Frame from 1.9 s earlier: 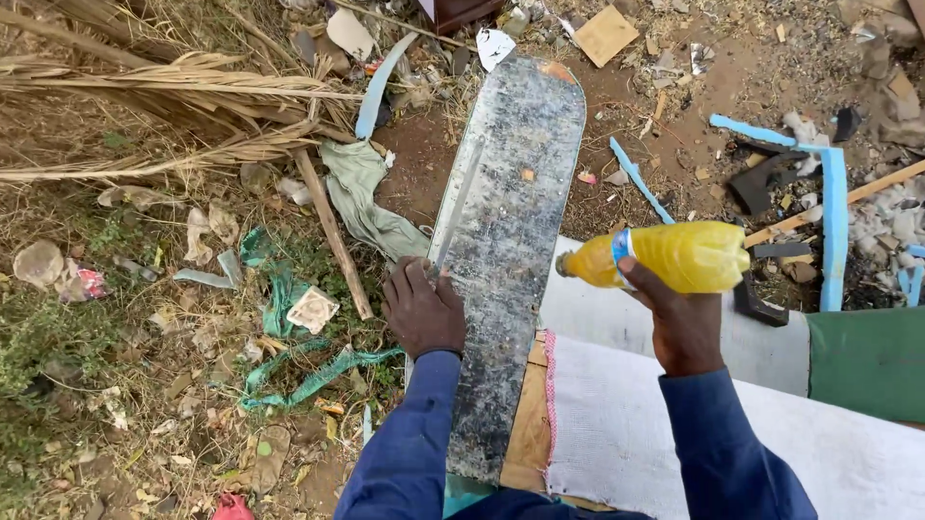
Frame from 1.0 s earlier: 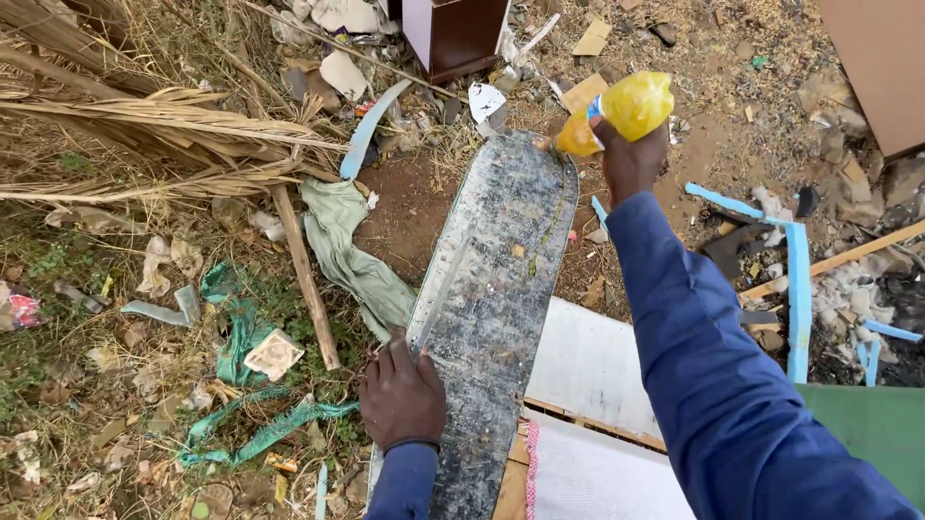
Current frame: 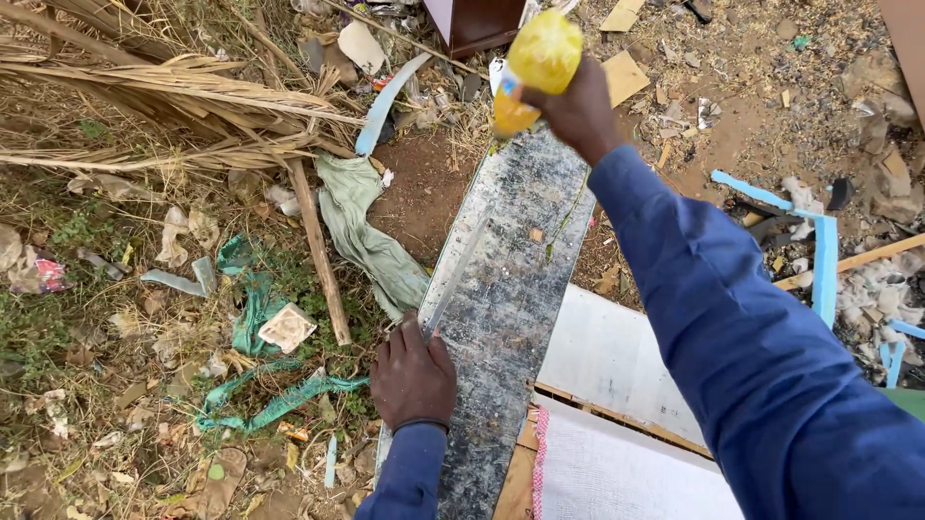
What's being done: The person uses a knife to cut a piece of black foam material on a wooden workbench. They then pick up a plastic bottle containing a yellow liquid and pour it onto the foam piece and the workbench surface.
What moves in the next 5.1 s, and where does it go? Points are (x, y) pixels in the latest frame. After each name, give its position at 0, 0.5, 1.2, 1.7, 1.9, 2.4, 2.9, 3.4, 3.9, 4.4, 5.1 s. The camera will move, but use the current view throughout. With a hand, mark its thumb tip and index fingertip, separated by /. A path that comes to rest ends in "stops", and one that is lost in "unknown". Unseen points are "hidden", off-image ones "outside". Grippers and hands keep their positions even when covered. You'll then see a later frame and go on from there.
plastic bottle of yellow liquid: (535, 72) (574, 95) (655, 151) (643, 69) (652, 71) (551, 152) (461, 261) (473, 290) (632, 301) (632, 234) (566, 429)
long thin knife: (455, 277) (452, 277) (453, 286) (451, 281) (450, 285) (440, 282) (401, 249) (341, 271) (435, 345) (444, 343) (443, 341)
left hand: (437, 335)/(411, 314) (434, 335)/(411, 313) (436, 335)/(411, 312) (436, 334)/(412, 314) (436, 335)/(412, 313) (425, 331)/(404, 307) (399, 325)/(392, 322) (375, 342)/(372, 334) (433, 424)/(421, 419) (437, 417)/(421, 410) (434, 421)/(418, 412)
right hand: (514, 95)/(529, 61) (553, 119)/(570, 87) (627, 171)/(647, 148) (606, 85)/(636, 65) (617, 90)/(643, 66) (518, 167)/(548, 136) (447, 284)/(455, 253) (450, 316)/(466, 286) (594, 315)/(630, 277) (602, 244)/(640, 218) (527, 442)/(553, 410)

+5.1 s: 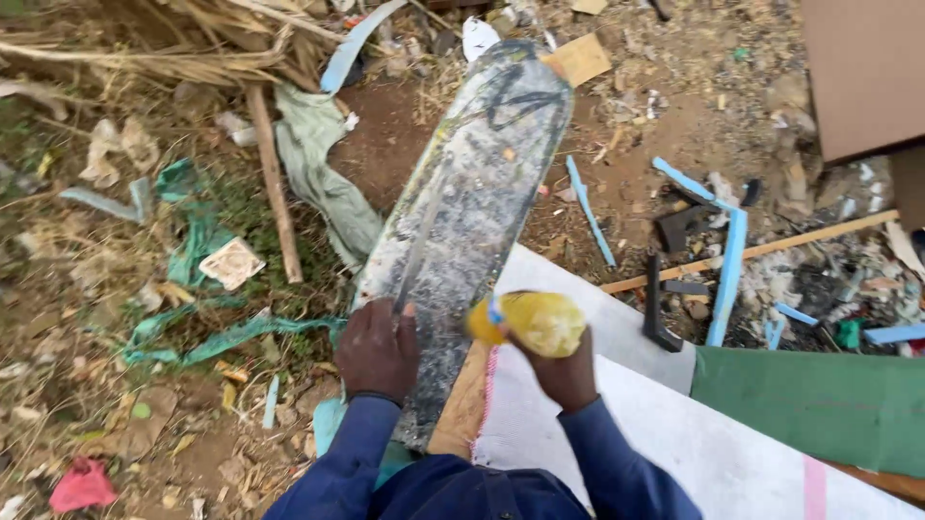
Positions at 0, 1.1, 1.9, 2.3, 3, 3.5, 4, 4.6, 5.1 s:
plastic bottle of yellow liquid: (526, 321) (551, 281) (467, 399) (484, 400) (454, 455) (451, 466) (481, 385) (451, 411) (450, 450)
long thin knife: (421, 238) (425, 245) (424, 236) (435, 246) (436, 251) (433, 254) (273, 262) (291, 322) (292, 326)
left hand: (408, 308)/(391, 304) (415, 304)/(397, 302) (415, 304)/(394, 299) (415, 311)/(400, 303) (412, 316)/(397, 305) (411, 314)/(396, 301) (300, 334)/(317, 330) (309, 384)/(331, 374) (307, 386)/(330, 378)
right hand: (492, 331)/(515, 307) (514, 301)/(551, 275) (454, 420)/(468, 392) (470, 412)/(484, 382) (438, 463)/(443, 421) (435, 473)/(437, 427) (462, 394)/(469, 357) (412, 443)/(406, 401) (438, 442)/(436, 410)

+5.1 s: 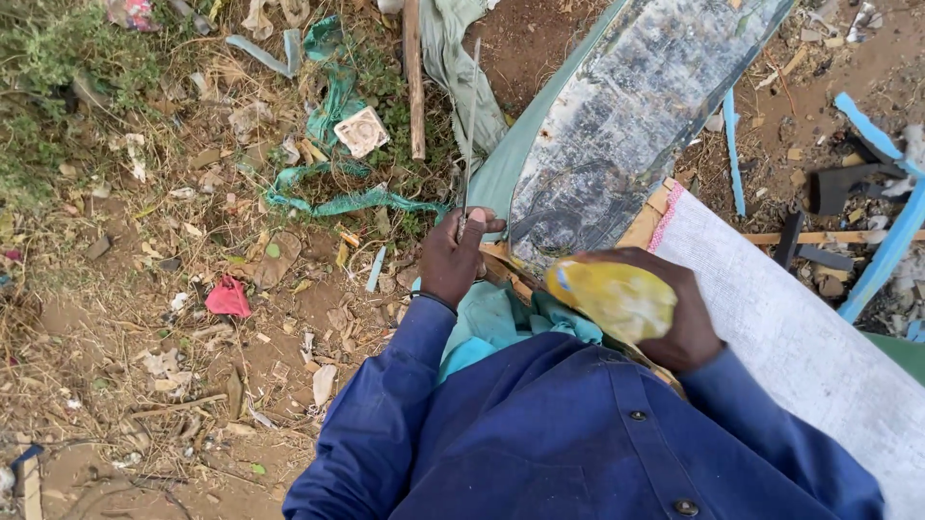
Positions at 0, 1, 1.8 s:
plastic bottle of yellow liquid: (611, 296) (593, 145) (744, 54)
long thin knife: (468, 152) (459, 181) (453, 158)
right hand: (599, 287)/(604, 256) (555, 187)/(571, 152) (706, 68)/(763, 44)

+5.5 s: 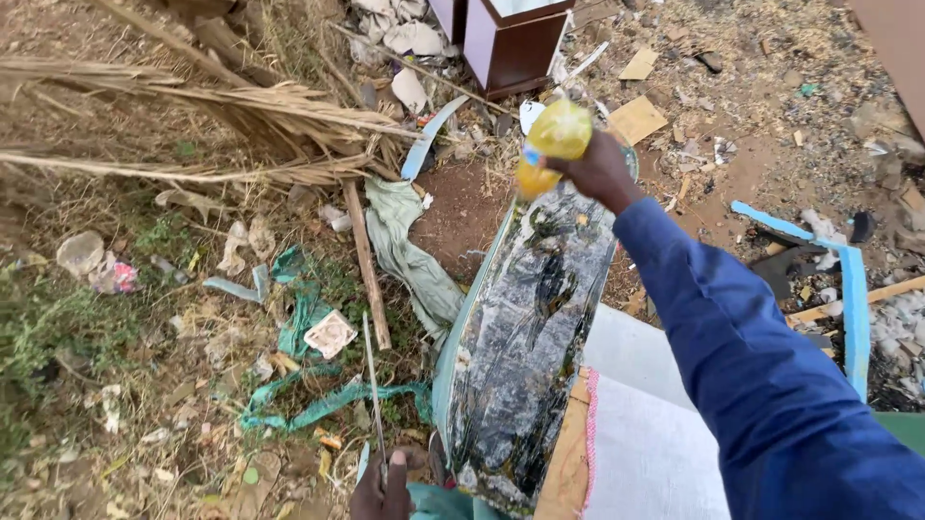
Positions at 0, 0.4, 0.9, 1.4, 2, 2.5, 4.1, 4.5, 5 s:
plastic bottle of yellow liquid: (551, 147) (530, 221) (500, 343) (498, 413) outside outside hidden hidden hidden
long thin knife: (374, 402) (382, 400) (398, 375) (368, 361) (458, 360) hidden outside outside outside
left hand: (397, 449)/(409, 450) (401, 450)/(416, 448) (410, 431)/(426, 430) (401, 437)/(415, 438) (477, 430)/(479, 428) (526, 505)/(554, 499) outside outside outside
right hand: (540, 165)/(552, 139) (515, 244)/(522, 214) (485, 368)/(494, 338) (486, 437)/(490, 393) outside outside outside outside outside

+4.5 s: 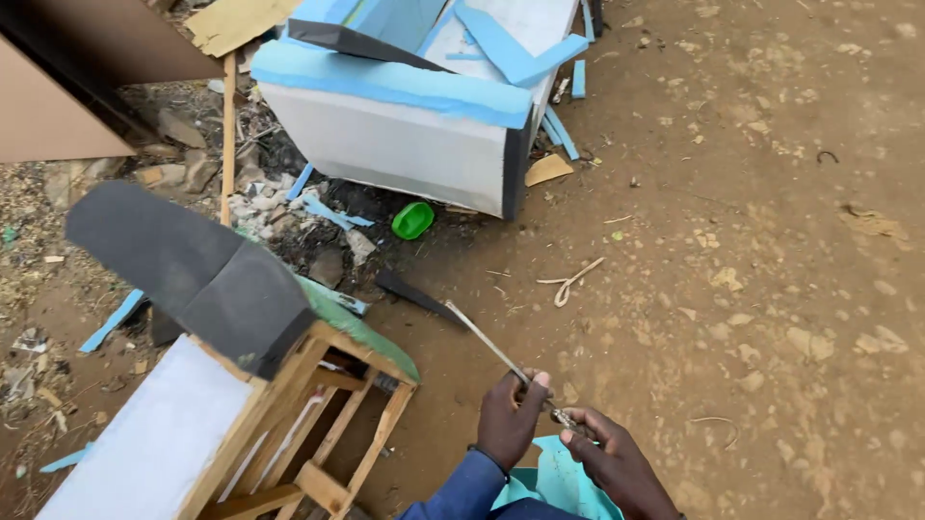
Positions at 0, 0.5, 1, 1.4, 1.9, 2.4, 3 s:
long thin knife: (520, 376) (622, 238) (636, 95) (594, 67) (530, 30) (531, 1) (524, 4)
left hand: (544, 377)/(545, 387) (640, 236)/(638, 253) (627, 83)/(628, 93) (558, 54)/(563, 60) (510, 59)/(515, 66) (520, 12)/(520, 27) (414, 39)/(395, 74)
right hand: (562, 428)/(550, 416) (663, 282)/(667, 294) (662, 120)/(647, 141) (618, 85)/(609, 106) (558, 41)/(562, 57) (558, 3)/(555, 25) (550, 8)/(547, 31)

